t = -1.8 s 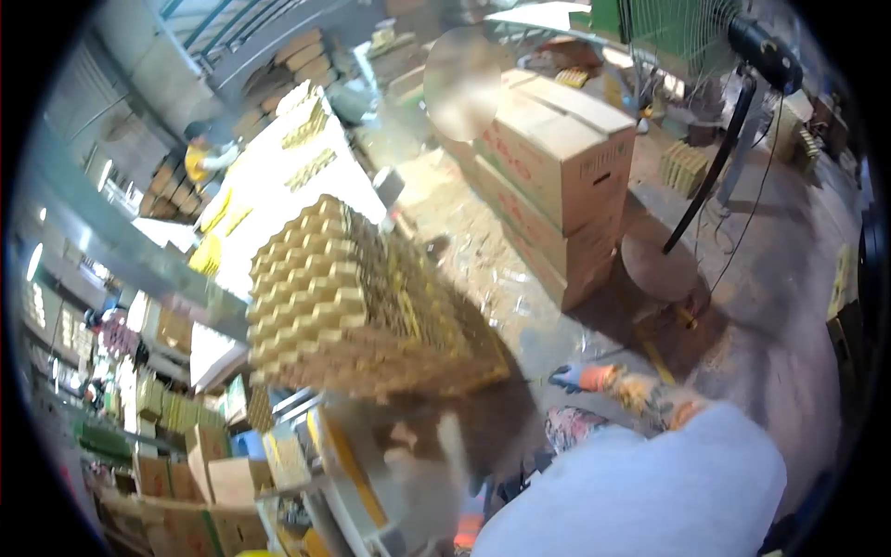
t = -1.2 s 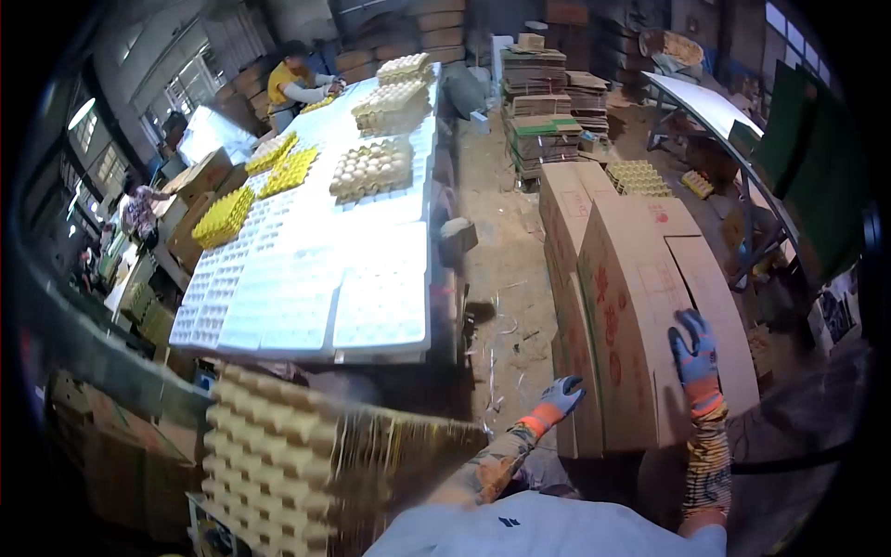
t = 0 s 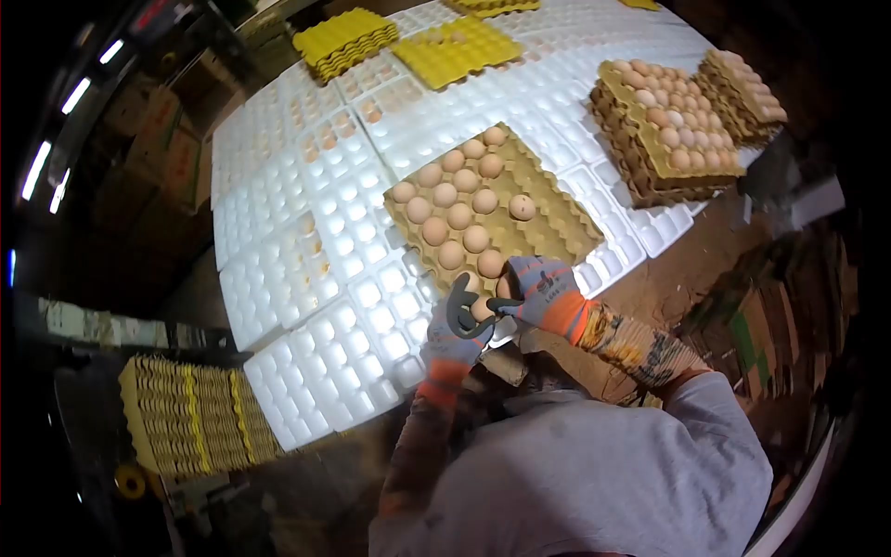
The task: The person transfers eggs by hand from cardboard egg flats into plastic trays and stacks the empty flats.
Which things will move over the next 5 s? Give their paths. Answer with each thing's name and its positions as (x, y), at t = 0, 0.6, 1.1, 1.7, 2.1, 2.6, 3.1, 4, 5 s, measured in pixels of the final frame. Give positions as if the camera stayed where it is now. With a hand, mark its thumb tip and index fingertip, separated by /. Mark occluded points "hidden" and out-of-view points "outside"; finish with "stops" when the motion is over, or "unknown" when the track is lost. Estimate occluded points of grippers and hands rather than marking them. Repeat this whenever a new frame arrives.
brown egg: (482, 308) (482, 305) (413, 310) (431, 311) (412, 266) (388, 310) (368, 348) (357, 344) (357, 344)
brown egg: (469, 283) (469, 283) (469, 283) (421, 275) (424, 253) (342, 320) stops
brown egg: (490, 263) (490, 263) (490, 263) (476, 243) (468, 233) (360, 301) hidden hidden hidden
left hand: (492, 316)/(464, 280) (487, 320)/(477, 288) (418, 320)/(405, 292) (445, 280)/(422, 250) (427, 272)/(395, 256) (336, 329)/(320, 314) (350, 351)/(350, 332) (402, 219)/(400, 222) (380, 214)/(357, 208)
right hand: (502, 303)/(515, 270) (513, 316)/(508, 284) (526, 249)/(513, 243) (497, 245)/(476, 224) (475, 250)/(467, 215) (370, 316)/(365, 296) (360, 300)/(351, 270) (447, 191)/(443, 177) (417, 195)/(417, 179)

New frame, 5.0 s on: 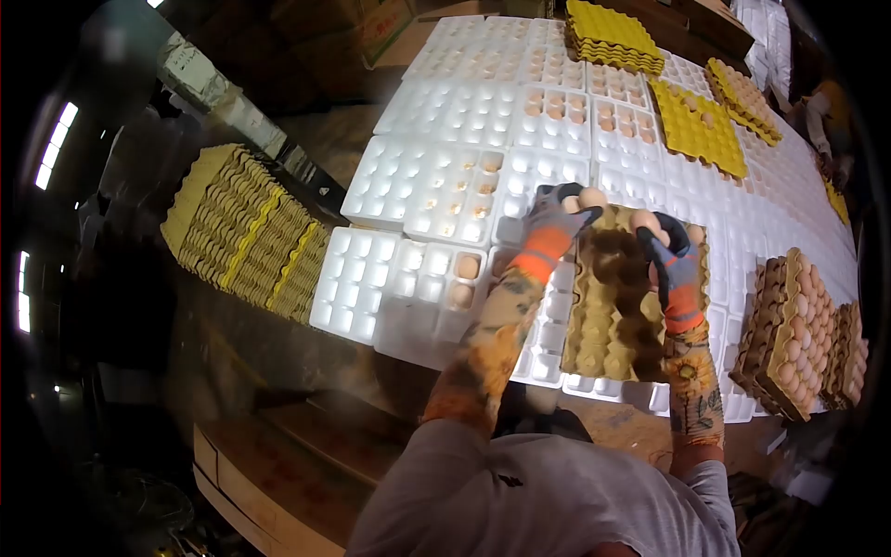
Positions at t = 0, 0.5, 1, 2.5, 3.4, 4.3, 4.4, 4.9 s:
left hand: (585, 219)/(567, 195) (420, 283)/(412, 260) (384, 263)/(383, 246) (685, 235)/(680, 207) (364, 250)/(349, 233) (335, 183)/(333, 170) (358, 187)/(353, 178) (371, 182)/(366, 170)
right hand: (635, 238)/(641, 223) (433, 262)/(437, 241) (408, 226)/(401, 210) (701, 245)/(700, 227) (387, 226)/(397, 205) (359, 186)/(362, 169) (364, 209)/(365, 193) (368, 227)/(375, 215)

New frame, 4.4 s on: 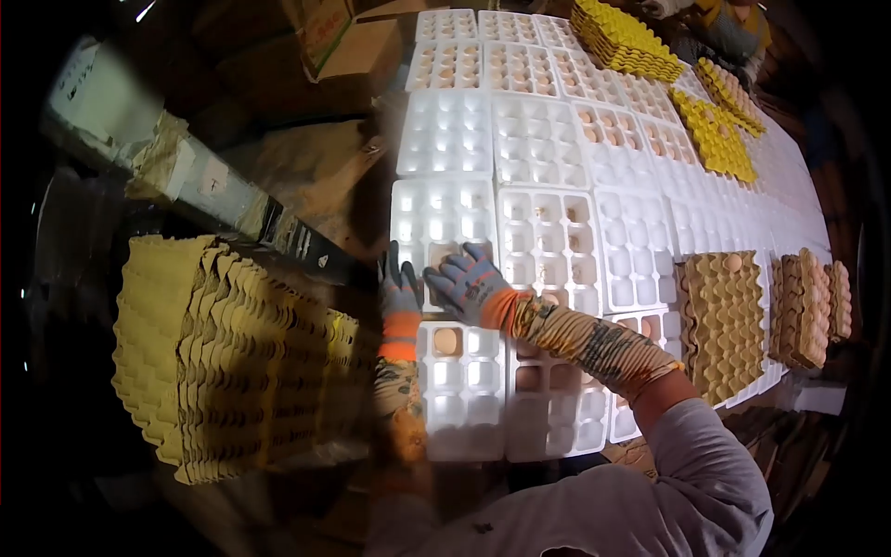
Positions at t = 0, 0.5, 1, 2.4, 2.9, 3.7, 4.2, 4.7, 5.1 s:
brown cardboard egg flat: (721, 327) (721, 327) (721, 327) (801, 304) (827, 307) stops
brown cardboard egg flat: (810, 306) (810, 306) (810, 306) (810, 306) (715, 331) stops
brown egg: hidden hidden hidden hidden (710, 380) (714, 384) (698, 360) (527, 423) (532, 450)
left hand: (409, 263)/(392, 248) (422, 251)/(405, 232) (735, 333)/(740, 312) (537, 412)/(518, 400) (698, 407)/(704, 379) (717, 391)/(718, 370) (697, 374)/(694, 355) (540, 432)/(523, 416) (542, 451)/(537, 435)
right hand: (441, 300)/(433, 275) (474, 334)/(470, 310) (729, 259)/(737, 245) (785, 392)/(794, 371) (796, 354)/(806, 335) (727, 386)/(730, 374) (716, 371)/(718, 352) (721, 375)/(732, 358) (591, 447)/(601, 421)

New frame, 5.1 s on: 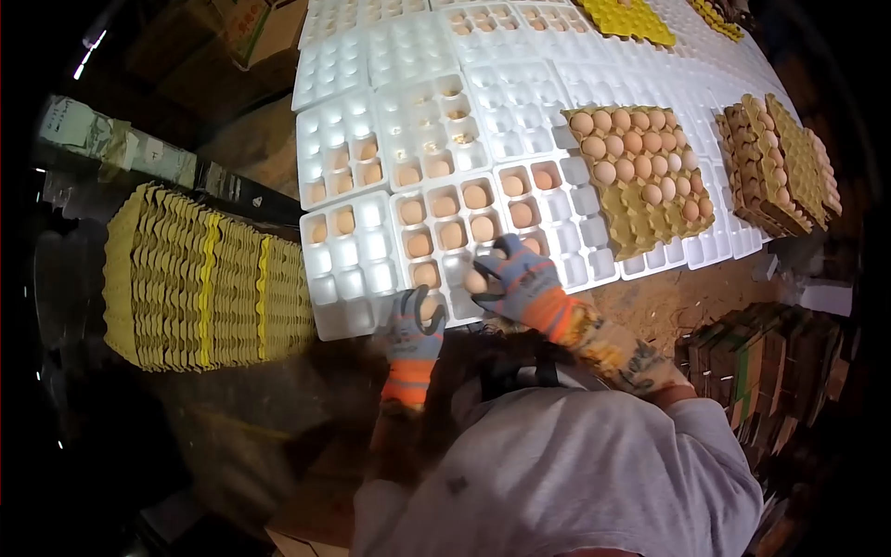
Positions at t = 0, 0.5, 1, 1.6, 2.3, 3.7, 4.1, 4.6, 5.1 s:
brown egg: hidden hidden (626, 171) (626, 171) (626, 171) (626, 171) (633, 167) (659, 4) (659, 4)
brown egg: (582, 124) (582, 124) (582, 124) (582, 124) (582, 124) (582, 124) (582, 124) (580, 110) (601, 125)
left hand: (438, 308)/(423, 286) (451, 290)/(447, 273) (602, 219)/(602, 188) (603, 150)/(591, 136) (621, 143)/(624, 140) (320, 241)/(314, 224) (520, 140)/(508, 100) (600, 109)/(595, 101) (627, 102)/(608, 83)
right hand: (486, 295)/(489, 263) (485, 298)/(472, 270) (648, 190)/(656, 182) (663, 169)/(660, 150) (667, 138)/(658, 121) (418, 210)/(408, 184) (645, 168)/(631, 141) (648, 15)/(644, 17) (690, 102)/(677, 99)

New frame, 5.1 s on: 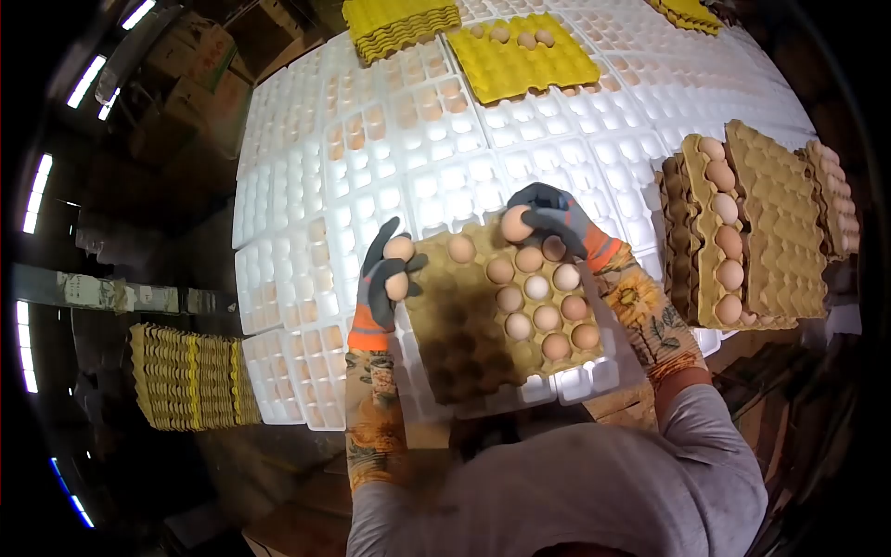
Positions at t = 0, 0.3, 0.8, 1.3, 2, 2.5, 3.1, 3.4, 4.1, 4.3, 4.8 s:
pale egg: (536, 287) (536, 287) hidden hidden hidden hidden (515, 330) (479, 305) hidden hidden hidden
left hand: (413, 259)/(408, 228) (463, 264)/(449, 239) (302, 407)/(301, 400) (253, 402)/(246, 395) (213, 360)/(211, 353) (274, 273)/(266, 259) (511, 351)/(510, 323) (496, 312)/(486, 289) (512, 212)/(507, 200) (500, 238)/(481, 210) (281, 290)/(266, 280)
right hand: (516, 223)/(507, 217) (503, 283)/(497, 267) (503, 316)/(500, 298) (275, 429)/(264, 405) (241, 316)/(229, 304) (335, 363)/(321, 345) (528, 310)/(522, 291) (591, 271)/(580, 268) (535, 257)/(564, 248) (554, 250)/(574, 241) (287, 297)/(296, 270)

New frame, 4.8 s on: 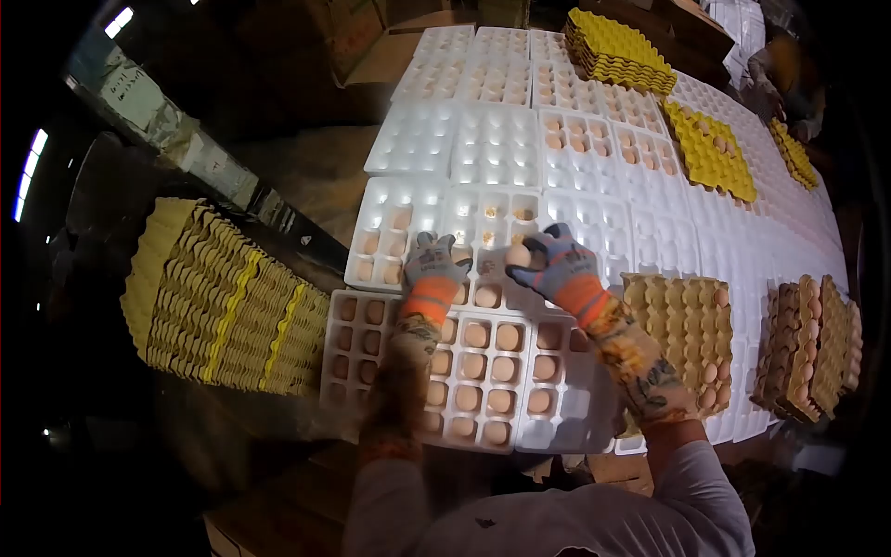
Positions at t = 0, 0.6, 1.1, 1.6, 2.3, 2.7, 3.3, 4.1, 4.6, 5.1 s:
brown egg: (721, 296) (721, 296) (721, 296) (721, 296) (721, 296) (721, 296) (719, 293) (365, 188) hidden hidden
brown egg: (707, 398) (707, 398) (707, 398) (707, 398) (712, 388) (709, 354) (690, 354) hidden hidden hidden
light brown egg: hidden hidden hidden (706, 371) (703, 385) (696, 375) (667, 381) (327, 214) (374, 177) (421, 145)
left hand: (459, 257)/(439, 235) (384, 192)/(389, 184) (413, 184)/(402, 174) (708, 379)/(715, 351) (717, 394)/(717, 373) (716, 363)/(715, 359) (683, 356)/(684, 338) (339, 195)/(345, 198) (393, 156)/(384, 147) (411, 156)/(394, 135)
right hand: (516, 274)/(530, 246) (430, 159)/(426, 149) (674, 319)/(683, 308) (727, 369)/(730, 359) (736, 400)/(735, 390) (720, 409)/(720, 386) (722, 300)/(725, 288) (373, 190)/(377, 176) (394, 127)/(393, 115) (662, 297)/(682, 270)

